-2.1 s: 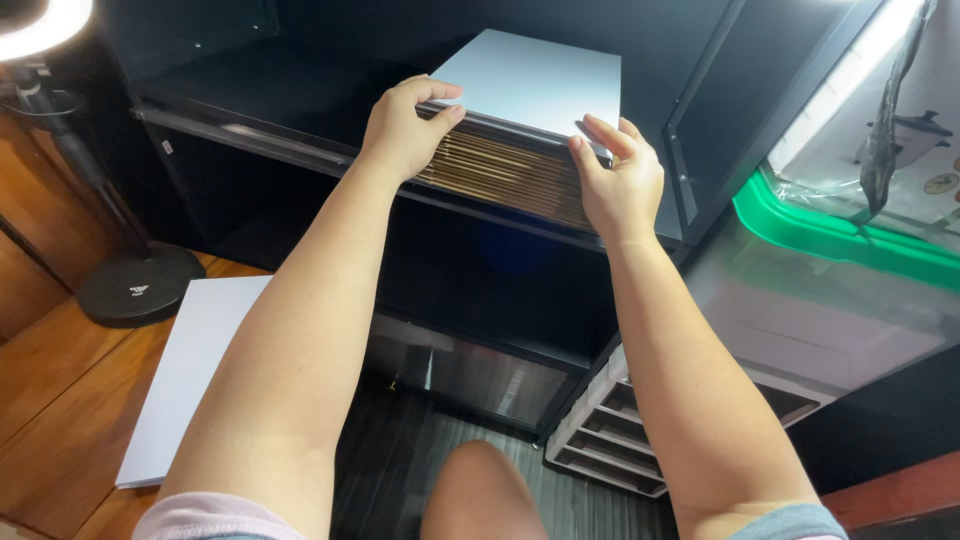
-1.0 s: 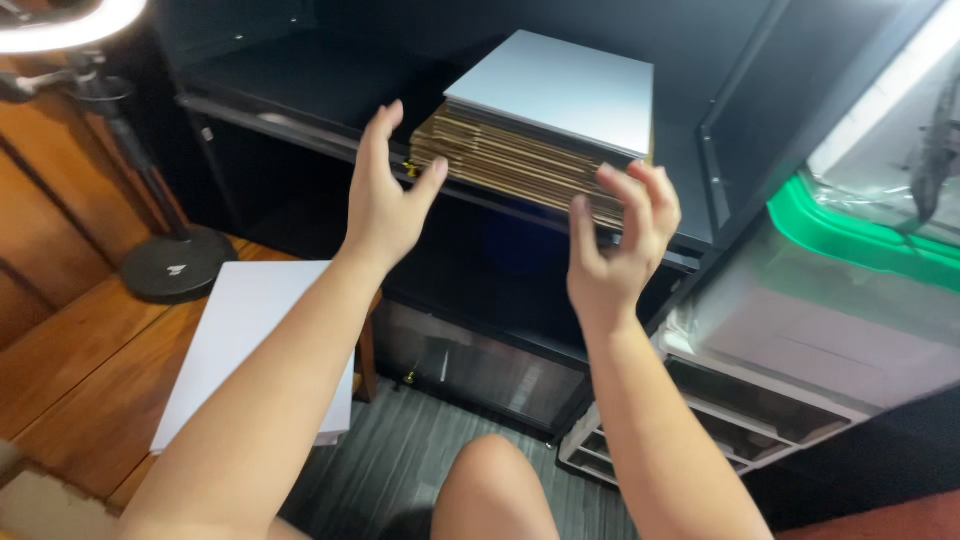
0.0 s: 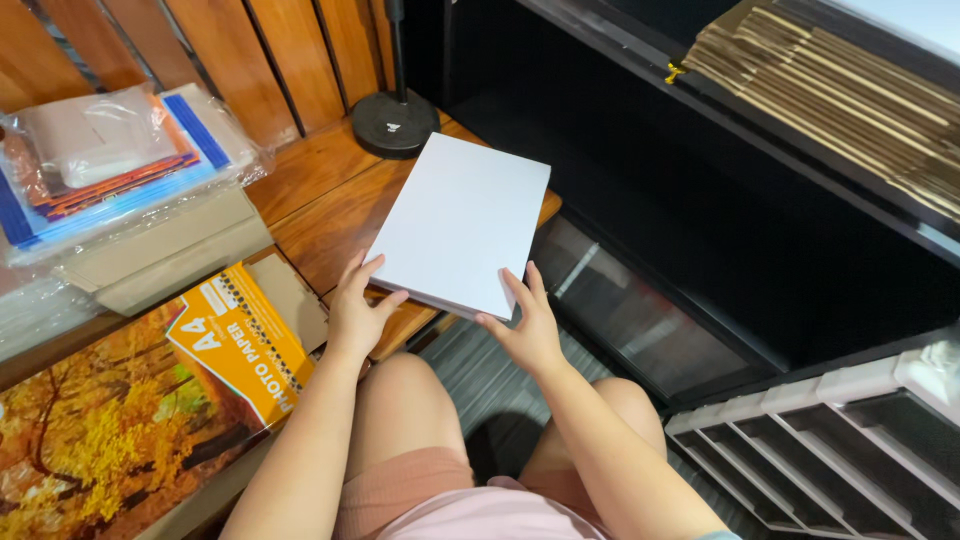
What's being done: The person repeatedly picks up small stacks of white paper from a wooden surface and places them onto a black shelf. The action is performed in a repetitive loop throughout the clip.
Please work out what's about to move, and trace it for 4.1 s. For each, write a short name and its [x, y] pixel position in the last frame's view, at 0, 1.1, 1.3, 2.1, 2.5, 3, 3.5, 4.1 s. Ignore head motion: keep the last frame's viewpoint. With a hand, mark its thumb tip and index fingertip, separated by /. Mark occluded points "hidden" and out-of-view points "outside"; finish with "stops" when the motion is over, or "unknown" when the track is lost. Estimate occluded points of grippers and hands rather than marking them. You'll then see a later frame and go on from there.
left hand: [407, 293]/[381, 256] [404, 285]/[380, 257] [406, 286]/[382, 257] [404, 286]/[360, 258] [402, 285]/[362, 264] [401, 287]/[360, 267] [400, 288]/[359, 271] [422, 308]/[373, 277]
right hand: [476, 319]/[506, 271] [474, 314]/[505, 270] [474, 314]/[505, 270] [475, 315]/[505, 271] [474, 316]/[505, 271] [477, 314]/[506, 271] [484, 314]/[503, 277] [514, 305]/[524, 265]

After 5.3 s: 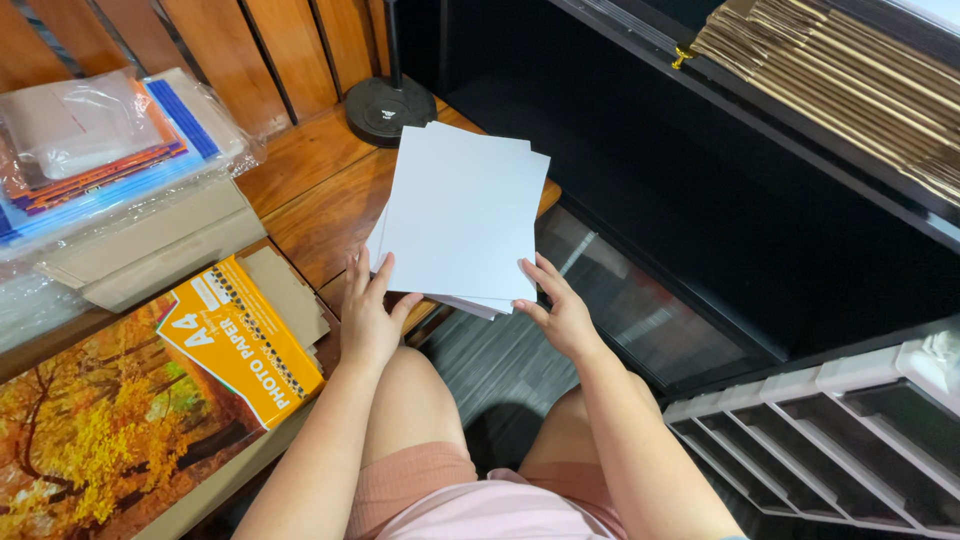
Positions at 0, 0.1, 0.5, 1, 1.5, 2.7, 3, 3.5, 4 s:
small stack of white paper: [462, 213] [462, 213] [463, 212] [464, 202] [479, 147] outside outside outside outside
left hand: [421, 295]/[391, 255] [422, 294]/[391, 256] [424, 289]/[398, 254] [424, 272]/[400, 238] [421, 218]/[397, 182] [629, 7]/outside outside outside outside
right hand: [513, 300]/[524, 259] [514, 301]/[525, 260] [519, 298]/[528, 259] [526, 279]/[536, 244] [561, 226]/[577, 190] [911, 70]/outside outside outside outside

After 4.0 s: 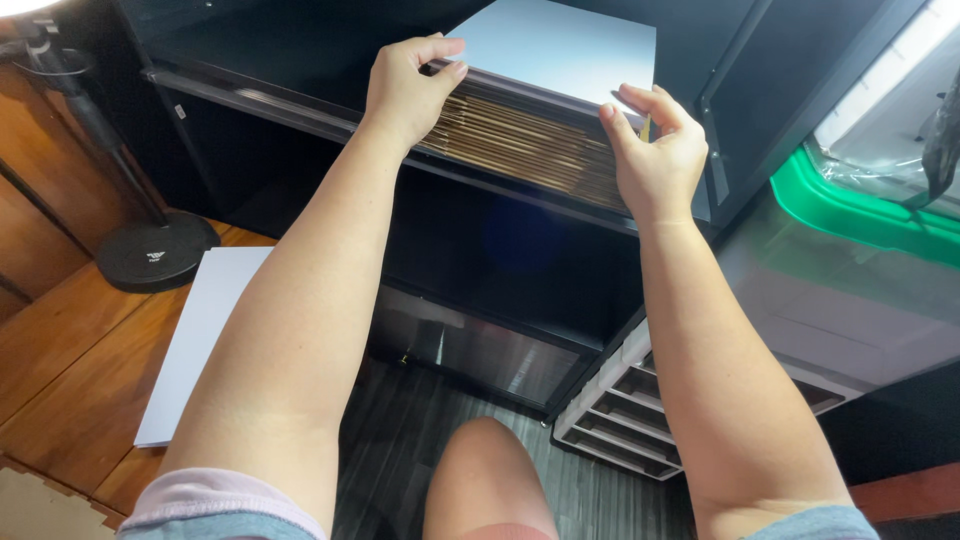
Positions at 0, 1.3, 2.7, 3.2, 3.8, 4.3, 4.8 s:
small stack of white paper: [552, 54] [549, 58] [555, 78] stops
small stack of white paper: [207, 333] [207, 333] [207, 333] [207, 333] [143, 386] [131, 384] [133, 378]
left hand: [463, 67]/[463, 41] [462, 74]/[462, 52] [363, 271]/[350, 241] [226, 433]/[169, 404] [197, 442]/[129, 425] [190, 440]/[127, 429] [198, 439]/[129, 429]
right hand: [606, 105]/[617, 94] [606, 111]/[617, 105] [510, 246]/[517, 232] [372, 369]/[374, 342] [306, 437]/[326, 369] stops

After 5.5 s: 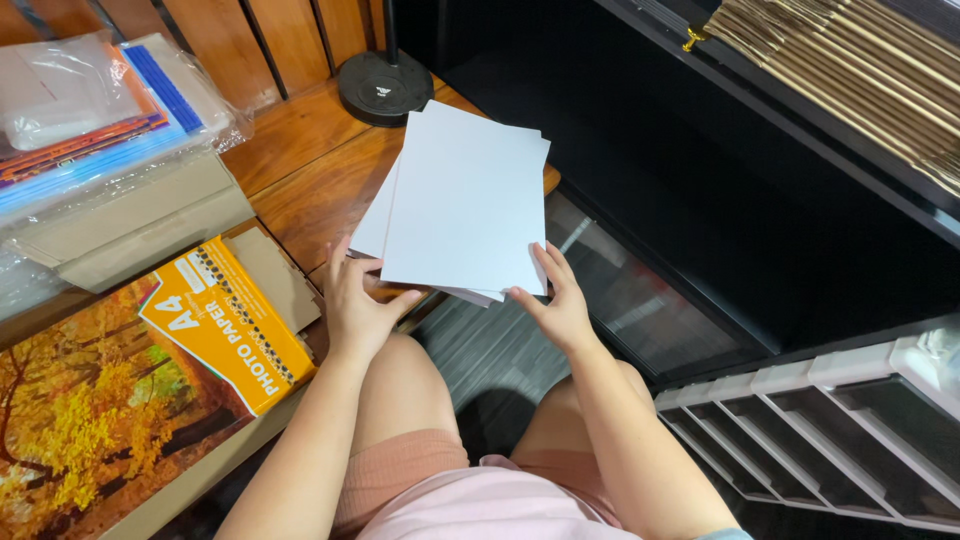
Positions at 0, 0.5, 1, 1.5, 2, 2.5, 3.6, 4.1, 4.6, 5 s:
small stack of white paper: [468, 202] [470, 203] [469, 202] [470, 202] [470, 202] [471, 201] [483, 149] outside outside outside
left hand: [420, 297]/[379, 265] [430, 295]/[400, 242] [429, 289]/[400, 241] [429, 290]/[399, 241] [427, 288]/[400, 241] [425, 285]/[398, 241] [407, 222]/[375, 183] [546, 101]/[517, 34] outside outside
right hand: [510, 290]/[538, 244] [516, 296]/[538, 243] [512, 294]/[538, 245] [512, 295]/[538, 245] [512, 294]/[539, 244] [512, 294]/[540, 245] [572, 222]/[591, 180] [844, 149]/[907, 75] outside outside

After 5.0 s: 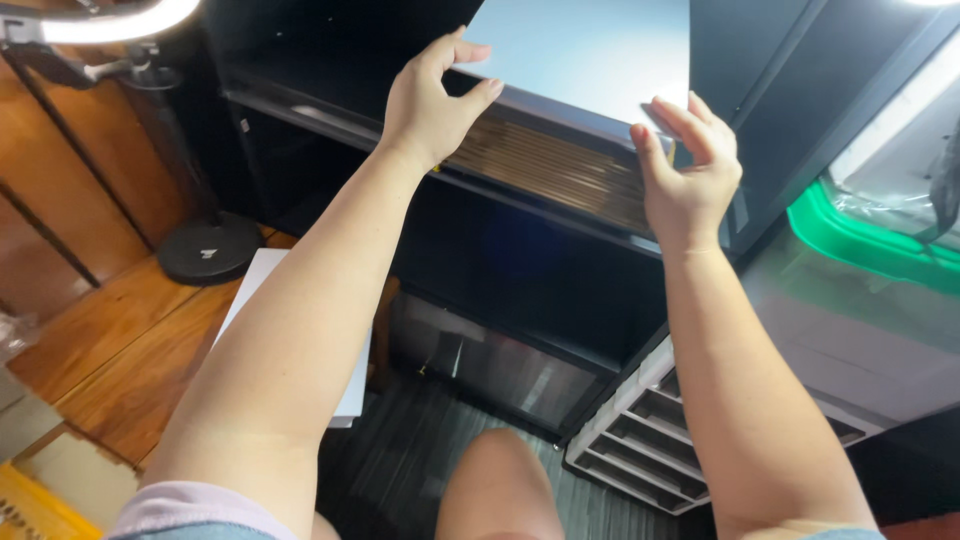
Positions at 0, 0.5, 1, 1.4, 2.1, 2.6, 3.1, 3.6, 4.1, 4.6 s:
small stack of white paper: [582, 48] [589, 66] [587, 82] [588, 82] [584, 85] [586, 86] [586, 107] stops
small stack of white paper: [252, 293] [252, 293] [252, 293] [252, 293] [252, 293] [252, 293] [252, 293] [252, 293] [232, 352] [209, 353]
left hand: [495, 84]/[486, 59] [513, 89]/[507, 69] [517, 97]/[512, 81] [516, 100]/[511, 82] [515, 102]/[508, 83] [512, 103]/[507, 79] [464, 182]/[452, 144] [288, 402]/[261, 373] [241, 422]/[184, 391] [239, 418]/[180, 399]
right hand: [640, 127]/[658, 106] [637, 130]/[648, 116] [636, 130]/[645, 125] [638, 136]/[642, 128] [636, 138]/[640, 133] [638, 138]/[641, 133] [642, 187]/[652, 176] [383, 397]/[386, 356] [343, 423]/[358, 368] [334, 423]/[354, 370]

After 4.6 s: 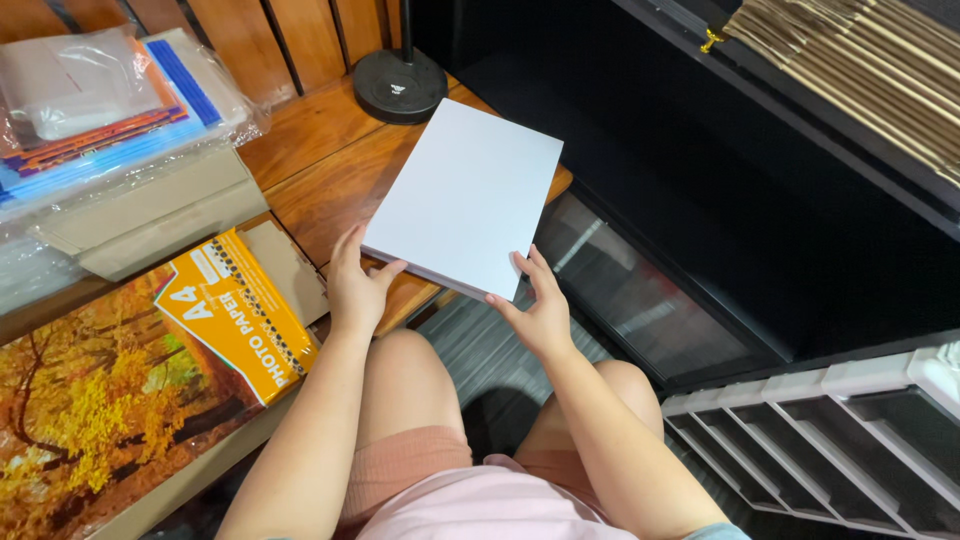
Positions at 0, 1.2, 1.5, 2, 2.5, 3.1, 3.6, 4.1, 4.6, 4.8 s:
small stack of white paper: [465, 198] [464, 197] [471, 199] [473, 197] [473, 195] [474, 198] [473, 195] [471, 196] [485, 198] [494, 194]
left hand: [405, 262]/[361, 226] [390, 262]/[367, 247] [410, 278]/[381, 258] [438, 290]/[397, 233] [436, 291]/[397, 233] [436, 291]/[397, 234] [435, 291]/[395, 234] [437, 291]/[395, 233] [436, 281]/[402, 238] [438, 266]/[404, 225]
right hand: [488, 298]/[516, 254] [494, 299]/[523, 252] [501, 309]/[534, 247] [507, 300]/[533, 248] [509, 299]/[534, 249] [510, 300]/[535, 249] [510, 300]/[534, 251] [509, 300]/[534, 250] [515, 293]/[536, 253] [526, 278]/[544, 242]

